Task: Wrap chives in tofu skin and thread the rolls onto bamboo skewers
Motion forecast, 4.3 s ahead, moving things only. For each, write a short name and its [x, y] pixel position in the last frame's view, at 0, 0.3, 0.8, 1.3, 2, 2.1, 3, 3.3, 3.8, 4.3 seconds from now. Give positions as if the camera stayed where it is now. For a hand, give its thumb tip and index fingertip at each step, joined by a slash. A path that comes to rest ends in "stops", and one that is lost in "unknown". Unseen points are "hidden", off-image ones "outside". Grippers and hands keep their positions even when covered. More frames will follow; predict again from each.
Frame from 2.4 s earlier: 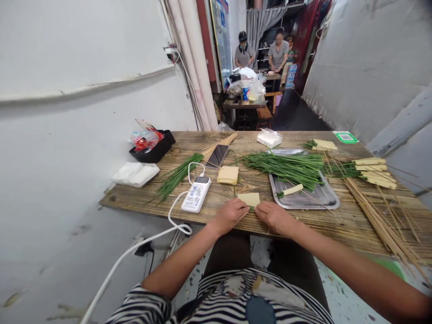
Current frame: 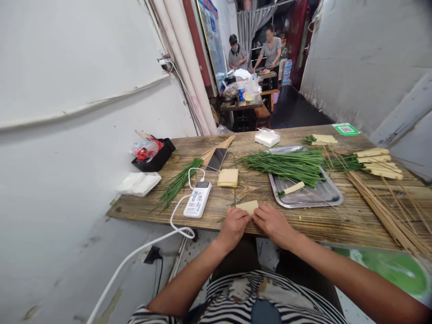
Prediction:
left hand: [251, 219]/[255, 220] [248, 219]/[252, 219] [247, 216]/[248, 219] [246, 217]/[248, 218] [246, 216]/[248, 220] [246, 216]/[248, 220] [243, 214]/[246, 216] [244, 213]/[246, 216] [248, 220]/[250, 218] [248, 214]/[249, 221]

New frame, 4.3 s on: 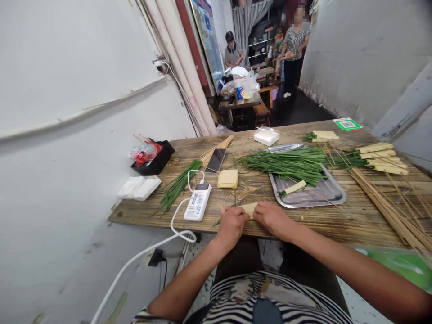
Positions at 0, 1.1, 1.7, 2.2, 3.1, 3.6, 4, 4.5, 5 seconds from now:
tofu skin wrapped around chives: [248, 210] [247, 207] [248, 207] [249, 207] [248, 207] [248, 204] [249, 203] stops
bamboo skewer: [321, 196] [321, 196] [321, 196] [321, 196] [321, 196] [321, 196] [321, 196] [321, 196] [329, 200]
left hand: [248, 216]/[250, 223] [250, 219]/[252, 214] [249, 214]/[251, 213] [247, 210]/[250, 215] [248, 212]/[250, 207] [247, 209]/[251, 204] [250, 208]/[253, 206] [250, 205]/[253, 205] [250, 203]/[254, 203]
right hand: [254, 218]/[258, 222] [253, 212]/[256, 218] [254, 214]/[255, 215] [255, 212]/[254, 213] [254, 209]/[252, 206] [254, 208]/[250, 207] [254, 206]/[251, 206] [276, 199]/[269, 192] [322, 198]/[314, 196]

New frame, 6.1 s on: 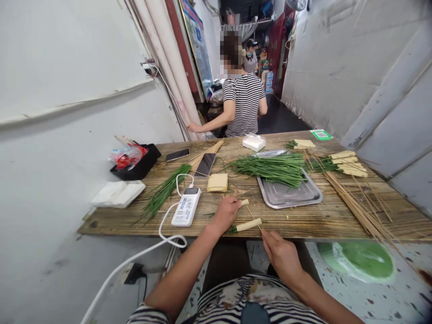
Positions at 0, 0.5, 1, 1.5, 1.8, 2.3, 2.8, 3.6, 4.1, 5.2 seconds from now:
tofu skin chive roll: [248, 225] [248, 224] [248, 223] [247, 223] [247, 222] [246, 221] [244, 216] [244, 211] [243, 210] [246, 206]
bamboo skewer: [261, 229] [260, 229] [259, 228] [259, 227] [258, 227] [257, 226] [255, 221] [255, 222] [258, 226] [258, 229]
right hand: [266, 237]/[260, 231] [265, 236]/[258, 232] [264, 235]/[258, 235] [263, 234]/[257, 233] [263, 233]/[258, 234] [261, 231]/[255, 232] [259, 225]/[253, 224] [255, 220]/[252, 221] [255, 218]/[250, 212] [253, 218]/[251, 218]

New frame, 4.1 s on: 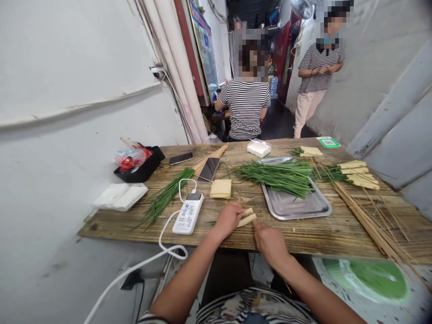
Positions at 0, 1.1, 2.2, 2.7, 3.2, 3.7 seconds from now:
bamboo skewer: [263, 238] [263, 241] [264, 242] [262, 241] [260, 239] [262, 246]
right hand: [259, 229]/[254, 222] [257, 229]/[255, 228] [258, 228]/[253, 227] [260, 235]/[255, 231] [263, 240]/[259, 242] [262, 221]/[261, 226]

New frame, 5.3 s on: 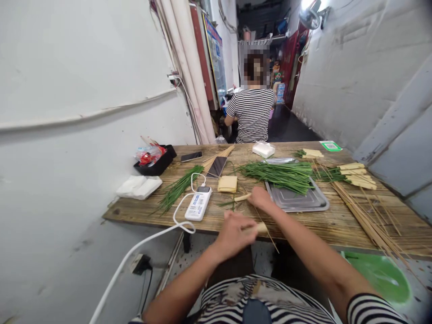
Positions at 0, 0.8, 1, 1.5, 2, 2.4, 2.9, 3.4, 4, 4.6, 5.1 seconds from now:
tofu skin chive roll: [258, 229] [252, 211] [249, 211] [249, 209] stops
bamboo skewer: [269, 234] [266, 219] [263, 219] [262, 216] [261, 216] [261, 215] [261, 216] [261, 217] [262, 218] [264, 223] [263, 222]
left hand: [254, 232]/[258, 232] [248, 199]/[250, 196] stops

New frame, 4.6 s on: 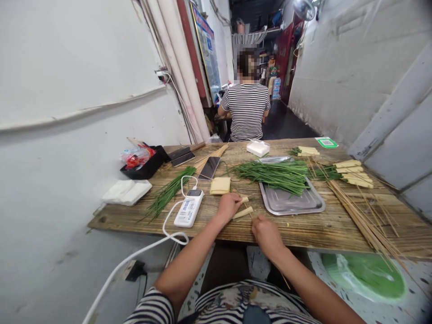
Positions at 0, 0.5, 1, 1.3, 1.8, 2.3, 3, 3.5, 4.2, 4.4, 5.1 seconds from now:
tofu skin wrapped around chives: [244, 200] [244, 200] [243, 200] [242, 200] [239, 202] [245, 196] [292, 193] stops
tofu skin chive roll: [243, 212] [243, 211] [241, 207] [243, 205] [241, 206] [247, 200] [293, 197] stops
bamboo skewer: [259, 227] [257, 226] [255, 224] [254, 222] [253, 221] [264, 216] [311, 211] stops
flat tofu skin sheet: [220, 184] [220, 184] [220, 184] [220, 184] [220, 184] [220, 184] [220, 184] [219, 183] [218, 184] [219, 183] [242, 204]
left hand: [243, 202]/[245, 203] [242, 202]/[244, 202] [242, 201]/[244, 202] [245, 203]/[244, 202] [237, 205]/[237, 198] [221, 217]/[223, 207] [220, 205]/[225, 198] [219, 198]/[223, 193] [217, 198]/[223, 195] [217, 198]/[223, 194] [228, 215]/[233, 205]
right hand: [256, 223]/[254, 229] [254, 220]/[252, 226] [252, 216]/[250, 219] [251, 214]/[249, 216] [257, 223]/[256, 226] [269, 219]/[268, 222] [316, 216]/[320, 217] [224, 190]/[222, 189] [224, 185]/[224, 189] [224, 181]/[224, 185] [243, 214]/[242, 216]

